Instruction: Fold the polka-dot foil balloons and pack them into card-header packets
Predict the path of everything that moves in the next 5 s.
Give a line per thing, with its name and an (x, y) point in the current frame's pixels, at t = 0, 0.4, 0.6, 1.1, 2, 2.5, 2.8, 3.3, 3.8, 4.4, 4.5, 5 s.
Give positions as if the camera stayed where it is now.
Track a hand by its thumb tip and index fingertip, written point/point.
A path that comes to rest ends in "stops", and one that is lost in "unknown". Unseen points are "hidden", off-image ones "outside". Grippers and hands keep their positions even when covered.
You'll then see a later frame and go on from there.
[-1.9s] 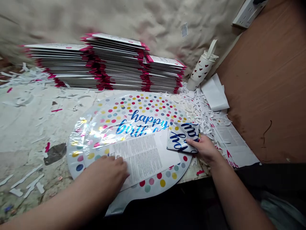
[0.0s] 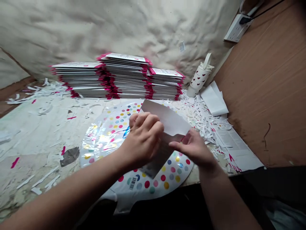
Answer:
white card packet with pink edges: (162, 139) (156, 159) (146, 156) (150, 164) (144, 150) (144, 142) (143, 138) (143, 141) (144, 140) (163, 145) (150, 144) (61, 61)
left hand: (158, 135)/(160, 133) (146, 151)/(146, 149) (143, 155)/(140, 174) (148, 161)/(145, 183) (125, 155)/(124, 139) (138, 165)/(136, 164) (136, 157)/(134, 155) (138, 157)/(139, 159) (138, 155)/(140, 165) (136, 155)/(145, 139) (125, 152)/(135, 143) (60, 66)/(66, 64)
right hand: (174, 139)/(174, 123) (168, 129)/(167, 131) (156, 143)/(151, 142) (154, 153)/(147, 154) (160, 153)/(148, 146) (157, 162)/(156, 163) (152, 162)/(143, 153) (150, 165)/(143, 158) (145, 163)/(144, 160) (166, 150)/(159, 142) (181, 127)/(167, 125) (194, 130)/(181, 129)

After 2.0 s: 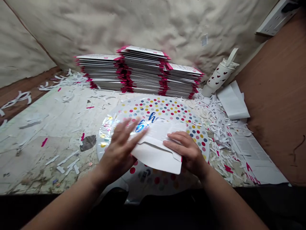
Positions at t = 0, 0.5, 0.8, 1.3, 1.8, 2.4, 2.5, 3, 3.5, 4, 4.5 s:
white card packet with pink edges: (159, 146) (156, 138) (155, 134) (157, 137) (159, 136) (185, 144) (171, 141) (86, 51) (97, 55) stops
polka-dot foil balloon: (158, 125) (158, 125) (158, 125) (158, 125) (158, 125) (158, 125) (158, 125) (158, 125) (158, 125) (161, 133) (160, 139)
left hand: (140, 149)/(141, 132) (150, 159)/(148, 158) (148, 151)/(146, 149) (151, 152)/(152, 154) (152, 150)/(154, 160) (155, 150)/(165, 136) (145, 146)/(155, 138) (84, 55)/(89, 54) (156, 160)/(154, 160) (153, 182)/(158, 187) (157, 165)/(155, 166)
right hand: (175, 151)/(163, 143) (168, 159)/(168, 160) (164, 159)/(155, 149) (164, 162)/(157, 154) (159, 160)/(157, 156) (190, 150)/(185, 141) (210, 128)/(192, 123) (212, 132)/(197, 129) (179, 176)/(169, 169) (189, 124)/(188, 117) (164, 168)/(164, 171)

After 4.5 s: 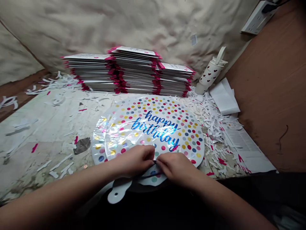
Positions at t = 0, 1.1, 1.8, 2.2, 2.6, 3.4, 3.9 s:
polka-dot foil balloon: (154, 135) (152, 133) (148, 133) (147, 131) (146, 133) (154, 114) (148, 114)
left hand: (153, 161)/(151, 163) (128, 154)/(132, 146) (111, 153)/(124, 139) (111, 156)/(128, 151) (112, 157)/(131, 148) (126, 124)/(126, 115) (133, 138)/(133, 126)
right hand: (160, 164)/(160, 167) (156, 157)/(167, 157) (164, 175)/(150, 160) (191, 148)/(180, 135) (193, 147)/(192, 128) (185, 112)/(187, 116) (145, 135)/(147, 121)

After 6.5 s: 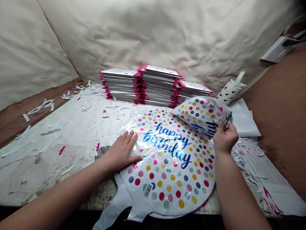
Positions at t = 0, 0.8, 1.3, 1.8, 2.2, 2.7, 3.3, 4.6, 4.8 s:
polka-dot foil balloon: (203, 115) (178, 148) (170, 147) (170, 158) (169, 159) (168, 158) (170, 148) (168, 152) (180, 163)
left hand: (142, 156)/(138, 137) (176, 156)/(178, 156) (159, 119)/(158, 114) (183, 150)/(189, 140) (182, 149)/(186, 137) (182, 147)/(185, 136) (168, 146)/(170, 135) (168, 171)/(165, 154) (167, 169)/(176, 157)
right hand: (218, 123)/(214, 120) (204, 137)/(196, 135) (183, 172)/(170, 160) (189, 177)/(183, 156) (185, 171)/(182, 150) (187, 157)/(181, 150) (193, 160)/(191, 166) (188, 171)/(178, 166) (202, 174)/(212, 155)

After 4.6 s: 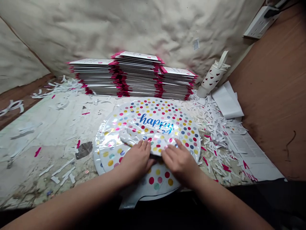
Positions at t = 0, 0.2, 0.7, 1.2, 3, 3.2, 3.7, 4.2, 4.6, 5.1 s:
polka-dot foil balloon: (151, 142) (162, 150) (167, 169) (160, 143) (158, 170) (165, 155) (192, 135) (188, 143) (184, 140) hidden
white card packet with pink edges: hidden hidden hidden hidden (155, 142) (155, 142) (153, 161) (151, 162) (155, 163) (161, 157)
left hand: (151, 160)/(150, 143) (151, 158)/(160, 146) (152, 168)/(161, 166) (162, 144)/(155, 151) (147, 167)/(151, 164) (147, 153)/(152, 146) (170, 146)/(171, 144) (171, 149)/(171, 148) (172, 144)/(171, 145) (172, 139)/(173, 138)
right hand: (168, 157)/(160, 153) (183, 158)/(190, 138) (179, 168)/(171, 166) (165, 147)/(165, 135) (169, 169)/(159, 156) (177, 156)/(173, 153) (194, 138)/(195, 137) (189, 147)/(185, 143) (186, 135)/(190, 133) (180, 139)/(179, 139)

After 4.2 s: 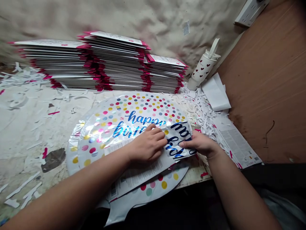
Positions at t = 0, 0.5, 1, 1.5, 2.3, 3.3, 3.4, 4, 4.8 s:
white card packet with pink edges: (138, 167) (143, 168) (149, 161) (157, 151) (150, 164) (143, 144) (142, 148) (144, 140) (143, 142)
left hand: (161, 149)/(161, 148) (162, 143)/(161, 144) (162, 138)/(162, 137) unknown
right hand: (180, 146)/(176, 140) (177, 132)/(181, 130) (170, 138)/(170, 138) (175, 143)/(171, 125) (153, 155)/(148, 157) (163, 157)/(151, 152) (162, 163)/(151, 158) (156, 157)/(157, 156) (151, 173)/(142, 166)

